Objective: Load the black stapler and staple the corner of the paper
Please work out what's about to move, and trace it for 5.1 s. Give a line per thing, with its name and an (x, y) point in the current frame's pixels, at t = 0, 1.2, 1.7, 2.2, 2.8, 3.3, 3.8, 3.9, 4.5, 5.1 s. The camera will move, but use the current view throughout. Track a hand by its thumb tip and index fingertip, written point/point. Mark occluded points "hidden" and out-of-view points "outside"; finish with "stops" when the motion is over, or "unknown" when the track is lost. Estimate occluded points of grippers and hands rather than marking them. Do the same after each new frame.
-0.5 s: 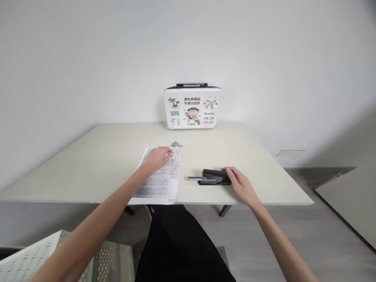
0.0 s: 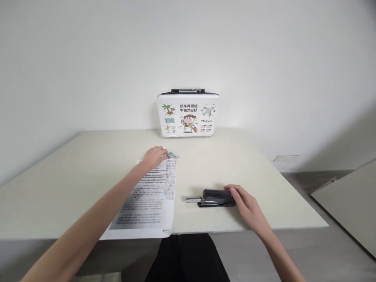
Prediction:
black stapler with orange button: (219, 198) (220, 200) (221, 198) (219, 201) (221, 206) (218, 205) (221, 206) (220, 205) (223, 205) (220, 209)
printed paper sheets: (147, 197) (147, 197) (147, 197) (147, 197) (147, 197) (147, 197) (148, 203) (152, 206) (178, 212) (180, 209)
strip of staples: (170, 154) (193, 210) (197, 216) (193, 219) hidden hidden hidden hidden hidden hidden
left hand: (169, 157)/(168, 157) (191, 196)/(192, 194) (195, 202)/(196, 199) (193, 207)/(193, 201) (205, 219)/(199, 211) (199, 213)/(193, 200) (158, 244)/(173, 224) (163, 242)/(180, 227) (196, 256)/(211, 237) (207, 221)/(206, 192)
right hand: (232, 189)/(224, 188) (235, 191)/(226, 191) (235, 191)/(227, 192) (233, 192)/(225, 192) (222, 211)/(219, 199) (221, 209)/(219, 197) (223, 210)/(221, 198) (223, 210)/(221, 198) (224, 211)/(222, 198) (200, 184)/(197, 182)

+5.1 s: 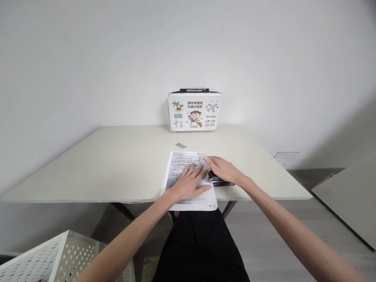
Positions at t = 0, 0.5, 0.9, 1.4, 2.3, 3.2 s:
black stapler with orange button: (221, 179) (222, 180) (222, 183) (222, 184) (228, 175) (219, 179)
printed paper sheets: (189, 179) (192, 181) (193, 181) (193, 181) (191, 182) (177, 183)
left hand: (211, 187)/(209, 168) (217, 189)/(213, 170) (217, 190)/(212, 169) (216, 189)/(213, 170) (215, 190)/(209, 168) (198, 188)/(196, 170)
right hand: (205, 159)/(202, 161) (203, 161)/(201, 165) (201, 163)/(199, 166) (201, 166)/(200, 165) (200, 169)/(197, 162) (225, 173)/(219, 175)

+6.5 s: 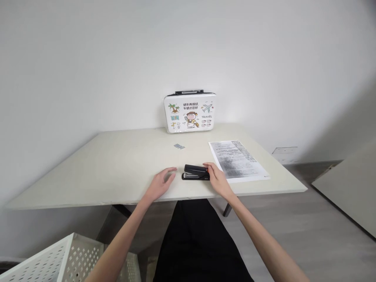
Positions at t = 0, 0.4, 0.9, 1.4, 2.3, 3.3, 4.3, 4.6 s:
black stapler with orange button: (196, 172) (197, 172) (197, 172) (192, 173) (200, 165) (168, 150) (175, 146) (175, 146)
left hand: (175, 173)/(178, 170) (167, 169)/(169, 168) (167, 167)/(169, 167) (173, 162)/(182, 164) (181, 171)/(182, 161) (157, 167)/(160, 163) (160, 166)/(163, 170) (158, 166)/(162, 170)
right hand: (209, 166)/(203, 165) (209, 166)/(203, 165) (198, 176)/(200, 172) (202, 178)/(191, 180) (202, 169)/(204, 164) (171, 157)/(170, 151) (264, 156)/(264, 158) (275, 159)/(272, 158)

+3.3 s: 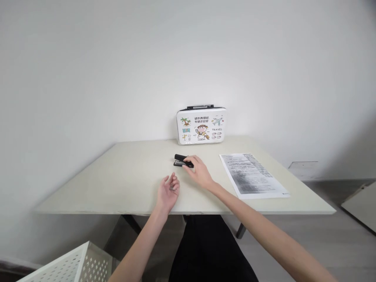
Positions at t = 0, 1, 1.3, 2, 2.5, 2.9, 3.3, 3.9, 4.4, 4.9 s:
black stapler with orange button: (183, 161) (192, 157) (192, 157) (192, 157) (192, 157) (192, 157) (192, 157) (192, 157) (192, 157) (189, 154)
printed paper sheets: (251, 174) (251, 174) (251, 174) (251, 174) (252, 172) (245, 176) (223, 186) (188, 189) (184, 189) (184, 189)
left hand: (171, 177)/(174, 172) (175, 176)/(177, 180) (174, 176)/(176, 179) (181, 182)/(181, 183) (193, 172)/(194, 168) (193, 167)/(192, 162) (192, 168)/(191, 164) (175, 182)/(173, 173) (170, 180)/(171, 173) (178, 156)/(178, 151)
right hand: (185, 167)/(184, 161) (283, 169)/(283, 172) (295, 173)/(292, 172) (278, 177)/(278, 175) (268, 182)/(264, 172) (263, 187)/(258, 179) (240, 198)/(235, 187) (227, 188)/(221, 180) (232, 184)/(229, 183) (231, 183)/(228, 183)

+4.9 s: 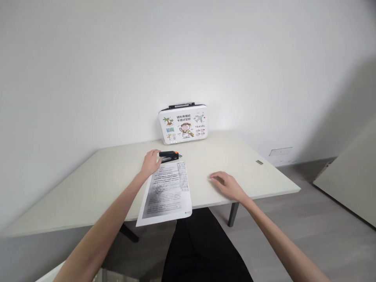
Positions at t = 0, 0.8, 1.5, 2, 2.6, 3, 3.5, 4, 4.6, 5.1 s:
black stapler with orange button: (168, 156) (188, 158) (209, 176) stops
strip of staples: hidden hidden (179, 154) (179, 154) (179, 154) (180, 155) (182, 155) (187, 167) (195, 176) (194, 177)
left hand: (162, 158)/(161, 152) (180, 159)/(181, 155) (202, 180)/(201, 172) (200, 180)/(196, 180) (180, 163)/(182, 161) (177, 161)/(182, 159) (183, 156)/(182, 157) (187, 169)/(189, 169) (196, 178)/(197, 178) (195, 179)/(197, 179)
right hand: (212, 179)/(209, 178) (214, 174)/(211, 174) (220, 170)/(215, 172) (218, 171)/(214, 173) (214, 178)/(214, 172) stops

